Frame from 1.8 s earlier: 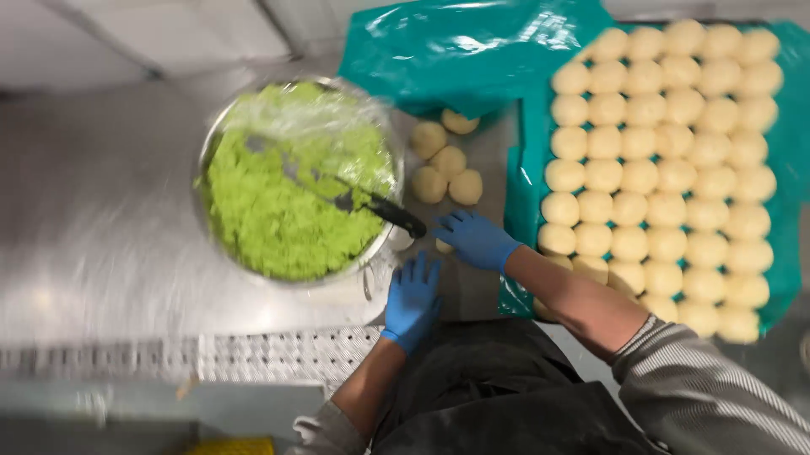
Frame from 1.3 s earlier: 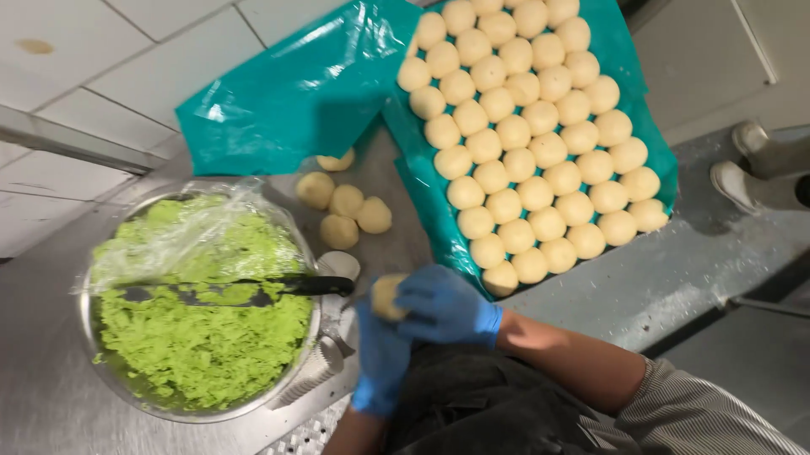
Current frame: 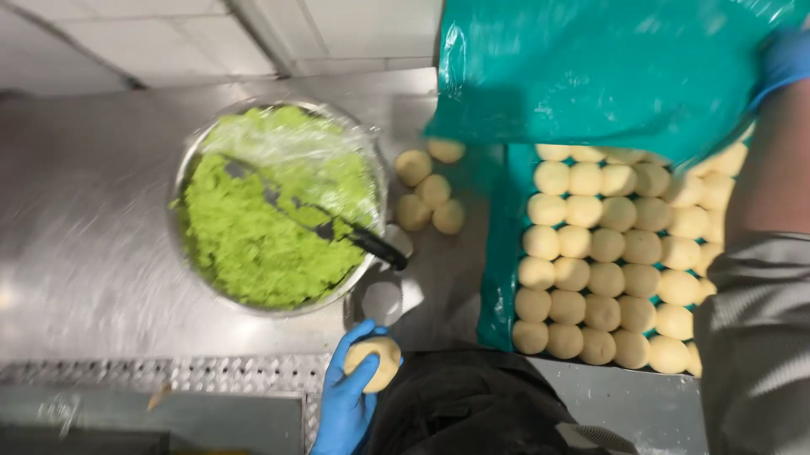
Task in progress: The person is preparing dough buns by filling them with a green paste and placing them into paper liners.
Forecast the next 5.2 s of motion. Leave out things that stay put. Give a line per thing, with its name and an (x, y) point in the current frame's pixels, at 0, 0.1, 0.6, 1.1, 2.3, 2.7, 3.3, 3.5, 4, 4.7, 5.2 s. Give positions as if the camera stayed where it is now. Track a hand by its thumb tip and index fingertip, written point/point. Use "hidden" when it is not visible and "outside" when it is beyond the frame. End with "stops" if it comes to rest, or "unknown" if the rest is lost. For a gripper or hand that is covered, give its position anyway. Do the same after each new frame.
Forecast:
pale dough ball: (372, 363) (379, 360) (429, 346) (543, 284) (538, 336) (413, 355) (272, 373) (266, 383) (230, 374) (236, 363) (217, 355)
teal plastic cover sheet: (601, 73) (627, 98) (633, 129) (625, 129) stops
left hand: (371, 358)/(368, 327) (379, 358)/(375, 326) (436, 349)/(433, 308) (528, 306)/(522, 259) (510, 352)/(511, 333) (379, 358)/(383, 336) (254, 394)/(231, 363) (265, 396)/(260, 355) (197, 376)/(232, 348) (215, 369)/(227, 344) (192, 359)/(211, 335)
right hand: (655, 55)/(663, 60) (723, 72)/(730, 81) outside (572, 295)/(576, 258) (544, 349)/(551, 318) (418, 372)/(421, 318) (285, 368)/(284, 347) (259, 401)/(258, 362) (324, 279)/(313, 246) (325, 248)/(313, 241) (306, 255)/(297, 242)

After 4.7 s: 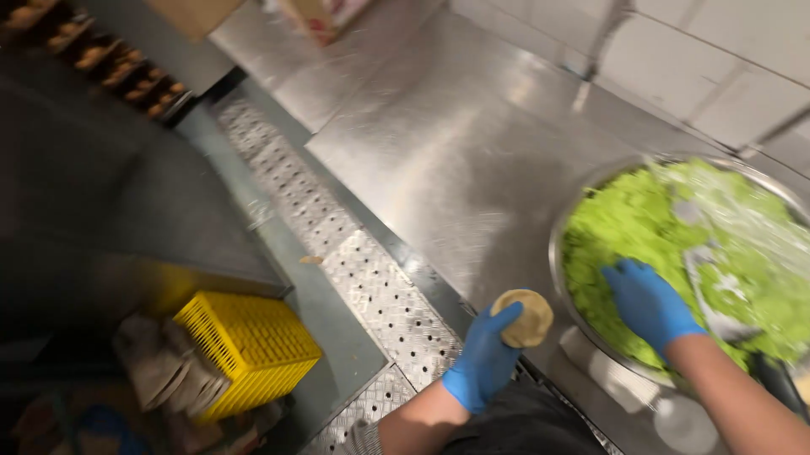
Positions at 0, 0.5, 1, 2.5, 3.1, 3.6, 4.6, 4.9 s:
pale dough ball: (523, 317) (530, 301) (621, 306) (503, 292) (589, 296) (623, 319) (702, 431) (706, 440)
left hand: (513, 308)/(524, 295) (522, 289)/(537, 281) (604, 278)/(642, 285) (491, 274)/(506, 271) (566, 262)/(601, 273) (617, 306)/(638, 301) (720, 439)/(732, 436) (728, 453)/(743, 453)
right hand: (622, 290)/(609, 273) (630, 287)/(628, 269) (631, 324)/(639, 299) (639, 248)/(643, 231) (636, 303)/(632, 282) (689, 359)/(692, 327) outside outside/(749, 447)

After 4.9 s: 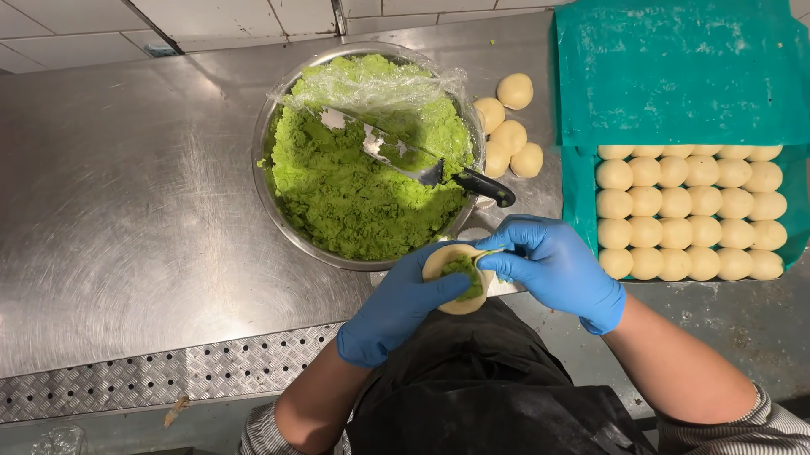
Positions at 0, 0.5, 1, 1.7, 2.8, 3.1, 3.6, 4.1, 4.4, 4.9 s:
pale dough ball: (456, 278) (461, 289) (472, 295) (587, 269) (668, 245) (710, 265) (720, 282) (773, 279) (747, 306) (725, 297)
left hand: (465, 278)/(479, 261) (458, 268)/(483, 264) (479, 282)/(493, 268) (580, 267)/(584, 263) (660, 247)/(666, 221) (701, 254)/(706, 233) (697, 277)/(702, 271) (767, 238)/(773, 203) (703, 212)/(754, 230) (667, 210)/(749, 217)
right hand: (484, 269)/(478, 253) (490, 280)/(486, 270) (494, 298)/(499, 279) (603, 281)/(607, 253) (680, 271)/(683, 249) (705, 280)/(700, 253) (714, 299)/(709, 266) (731, 306)/(746, 268) (735, 341)/(744, 317) (706, 320)/(719, 293)

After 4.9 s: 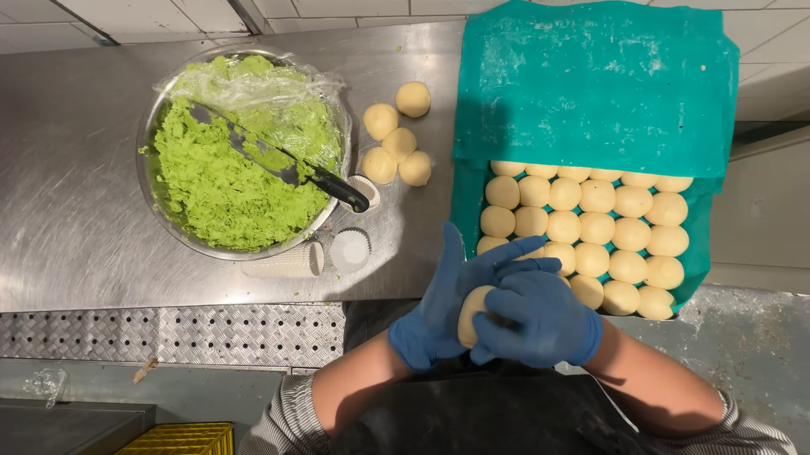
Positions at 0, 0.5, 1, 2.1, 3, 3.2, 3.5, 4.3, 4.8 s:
pale dough ball: (478, 316) (481, 304) (472, 296) (438, 251) (429, 231) (430, 231) (458, 208) (482, 218) (636, 149)
white paper liner: (349, 249) (349, 249) (349, 249) (349, 249) (399, 281) (375, 269) (390, 274) (485, 220) (643, 147)
left hand: (439, 223)/(540, 239) (443, 229)/(537, 237) (452, 243)/(518, 244) (393, 265)/(380, 243) (386, 274)/(386, 254) (368, 269)/(374, 263) (378, 264)/(377, 260) (460, 215)/(474, 203) (497, 193)/(484, 174)
right hand: (479, 337)/(489, 312) (487, 314)/(495, 298) (474, 306)/(487, 293) (436, 228)/(441, 235) (405, 261)/(404, 253) (430, 256)/(420, 229) (459, 205)/(448, 190) (481, 228)/(502, 174) (669, 146)/(644, 132)

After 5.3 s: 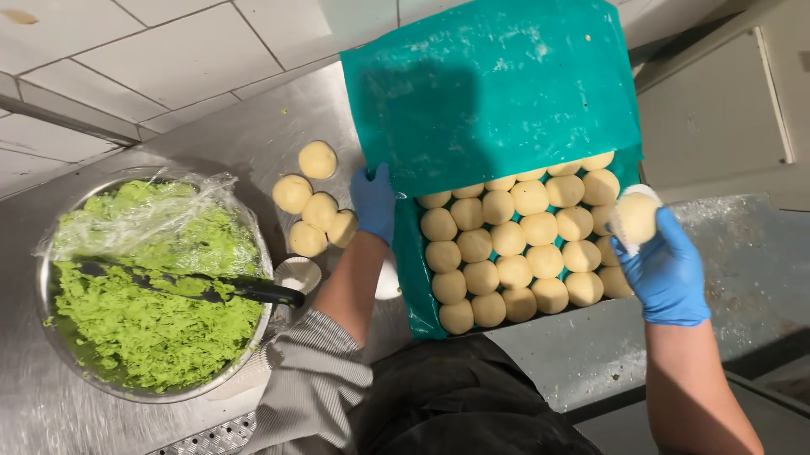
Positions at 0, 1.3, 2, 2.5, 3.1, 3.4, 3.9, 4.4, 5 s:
pale dough ball: (634, 217) (382, 121) (325, 114) stops
pale dough ball: (318, 159) (318, 159) (315, 167) (324, 285) (400, 329) (418, 329) (427, 342) (419, 342) (415, 345)
teal plastic cover sheet: (491, 91) (457, 206) stops
white paper liner: (637, 216) (378, 122) (327, 114) stops
left hand: (390, 172)/(387, 175) (401, 341)/(398, 325) (331, 403)/(332, 389) (305, 321)/(313, 286) (360, 358)/(362, 316) (381, 369)/(378, 337) (381, 374)/(383, 352) (383, 381)/(381, 361) (378, 400)/(366, 379)
right hand: (668, 213)/(642, 198) (386, 108)/(383, 100) (302, 179)/(296, 157) (329, 315)/(305, 297) (383, 354)/(364, 308) (405, 347)/(391, 315) (416, 373)/(393, 328) (414, 377)/(396, 341) (407, 376)/(396, 353)

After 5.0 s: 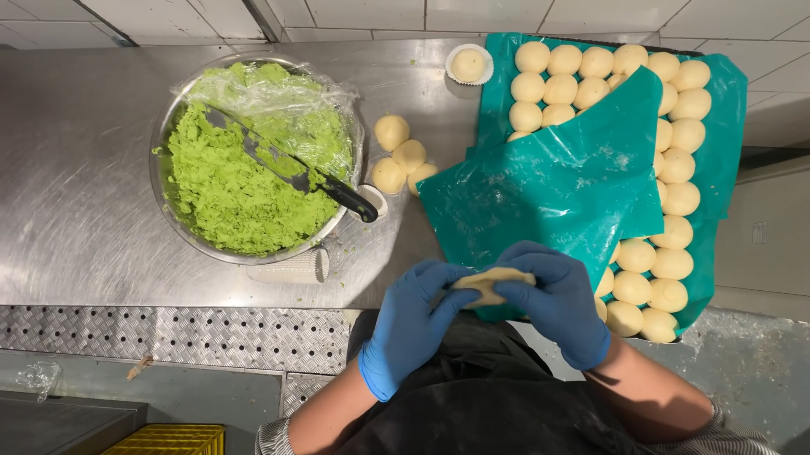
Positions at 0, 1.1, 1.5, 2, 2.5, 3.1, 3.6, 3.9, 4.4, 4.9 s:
pale dough ball: (491, 284) (231, 290) (192, 278) (178, 265) (176, 257) (164, 263) (165, 280) (174, 275) (156, 258) (126, 232)
black-handled knife: (294, 168) (294, 168) (294, 168) (302, 161) (279, 191) (291, 154) (280, 159) stops
left hand: (472, 298)/(469, 276) (246, 303)/(245, 250) (197, 278)/(227, 263) (175, 263)/(214, 249) (172, 256)/(213, 241) (157, 264)/(199, 245) (156, 282)/(198, 261) (167, 277)/(207, 259) (156, 257)/(200, 238) (159, 226)/(194, 206)
right hand: (497, 294)/(493, 271) (288, 286)/(284, 275) (326, 198)/(338, 166) (338, 185)/(359, 168) (335, 223)/(336, 206) (333, 179)/(334, 154) (263, 176)/(248, 154) (264, 199)/(255, 165) (257, 204)/(252, 184) (204, 242)/(197, 219)

